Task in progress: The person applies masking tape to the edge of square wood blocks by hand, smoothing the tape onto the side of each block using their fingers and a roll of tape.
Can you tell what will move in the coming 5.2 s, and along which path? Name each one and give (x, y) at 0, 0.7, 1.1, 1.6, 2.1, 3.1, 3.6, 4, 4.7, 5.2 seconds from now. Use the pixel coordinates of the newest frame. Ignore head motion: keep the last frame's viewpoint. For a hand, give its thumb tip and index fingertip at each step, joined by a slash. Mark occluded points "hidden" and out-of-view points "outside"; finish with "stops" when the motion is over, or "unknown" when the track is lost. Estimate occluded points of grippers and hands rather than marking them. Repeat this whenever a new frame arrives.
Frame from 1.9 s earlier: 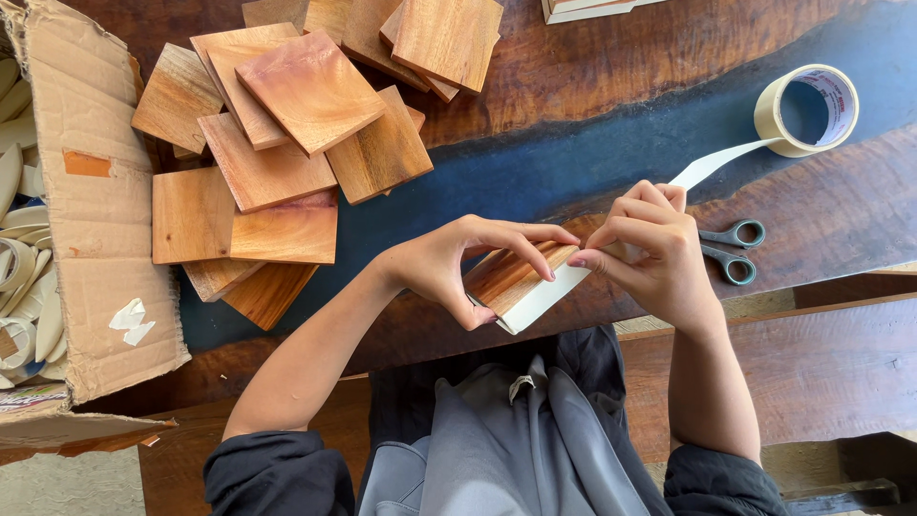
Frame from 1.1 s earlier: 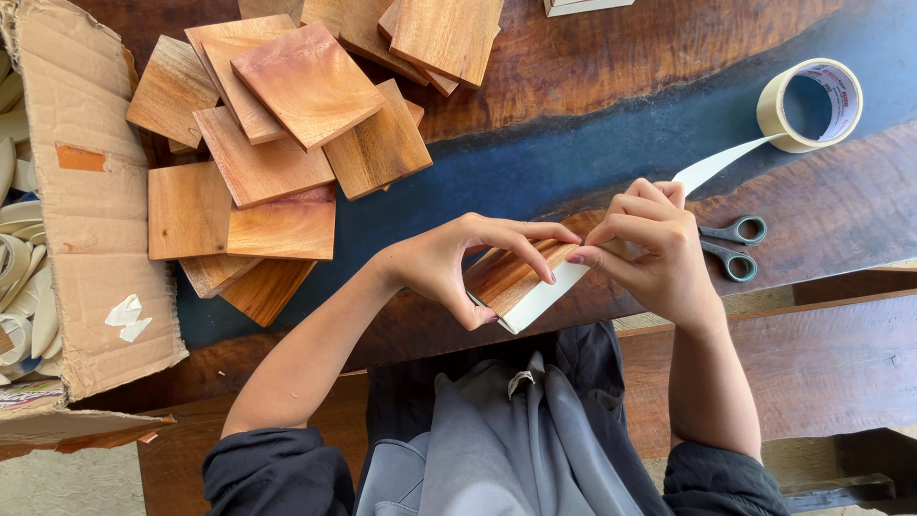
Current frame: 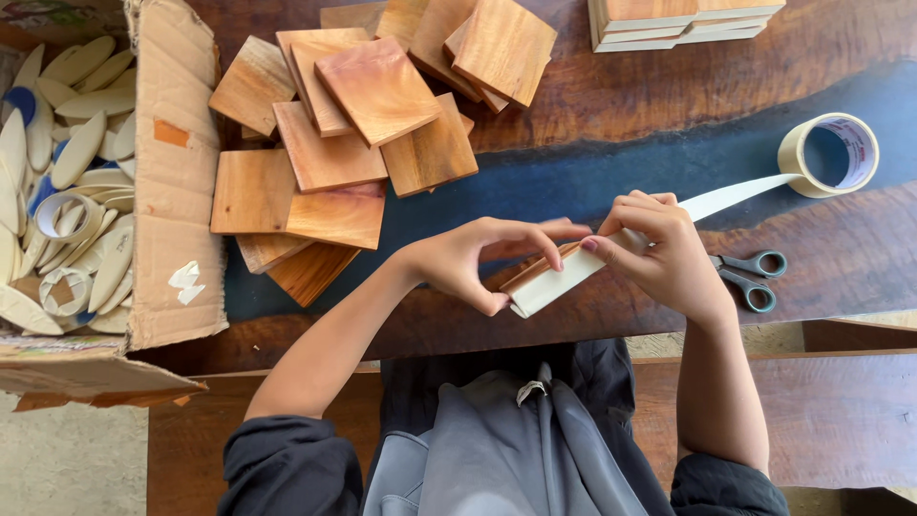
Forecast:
square wood block: (546, 277) (548, 271) (550, 273) (557, 271) (570, 265) (575, 264) (577, 265) (572, 262) (568, 266) (558, 264)
left hand: (507, 306)/(558, 270) (506, 281)/(506, 286) (516, 287)/(506, 292) (557, 288)/(571, 252) (562, 267)/(589, 254) (563, 268)/(567, 270) (567, 271)/(563, 280) (563, 268)/(562, 278) (555, 266)/(576, 256) (540, 267)/(542, 260)
right hand: (582, 242)/(603, 254) (576, 240)/(592, 255) (578, 241)/(592, 253) (579, 240)/(593, 256) (597, 239)/(603, 257) (610, 239)/(613, 252) (618, 243)/(622, 258) (610, 240)/(612, 254) (611, 242)/(614, 256) (613, 253)/(612, 261)

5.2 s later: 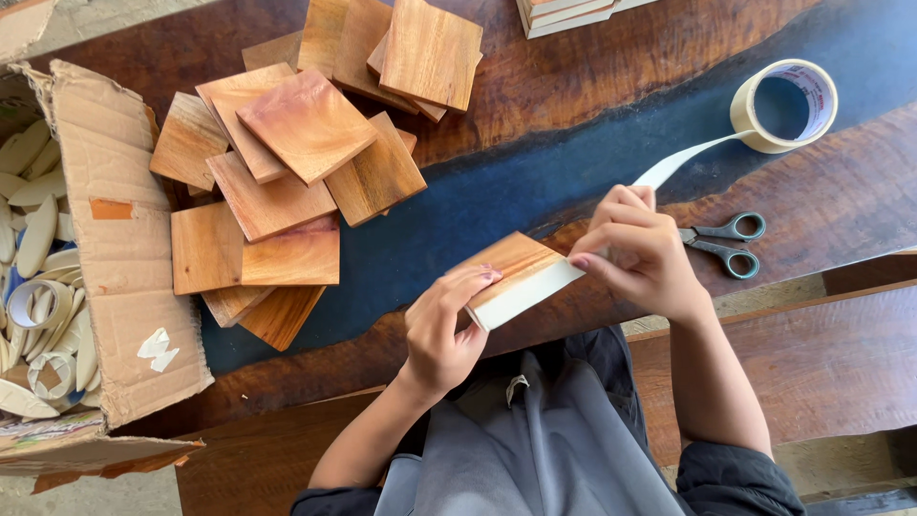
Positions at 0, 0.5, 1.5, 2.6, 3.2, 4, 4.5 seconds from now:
square wood block: (512, 278) (517, 288) (504, 295) (525, 294) (501, 297) (493, 301) (493, 300)
roll of masking tape: (784, 105) (784, 105) (784, 105) (764, 132) (740, 143) (718, 149) (718, 149)
left hand: (495, 284)/(494, 278) (508, 317)/(519, 322) (487, 325)/(481, 353) (543, 305)/(537, 293) (519, 311)/(520, 314) (512, 331)/(515, 327) (512, 337)/(516, 330)
right hand: (569, 255)/(572, 262) (584, 285)/(588, 284) (576, 287)/(579, 286) (553, 309)/(559, 314) (552, 302)/(567, 297) (543, 278)/(555, 271) (541, 280)/(554, 270)

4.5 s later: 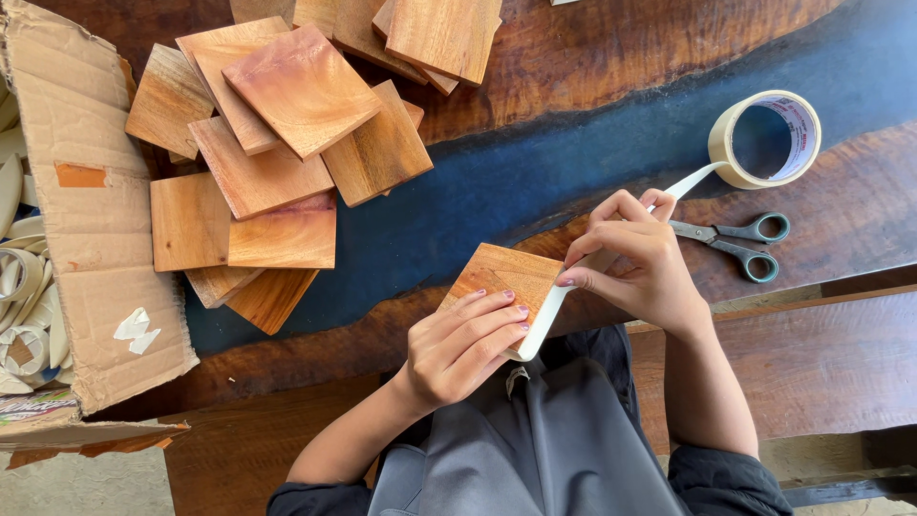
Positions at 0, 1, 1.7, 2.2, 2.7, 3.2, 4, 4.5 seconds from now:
left hand: (521, 334)/(527, 328) (519, 319)/(532, 335) (507, 337)/(519, 339) (509, 337)/(523, 342) (508, 337)/(524, 342) (511, 336)/(523, 342) (517, 336)/(529, 344) (524, 327)/(504, 330)
right hand: (554, 273)/(567, 263) (552, 269)/(570, 264) (552, 271)/(559, 265) (554, 265)/(555, 262) (555, 266)/(556, 263) (559, 268)/(555, 265) (553, 266)/(554, 264) (553, 330)/(548, 273)

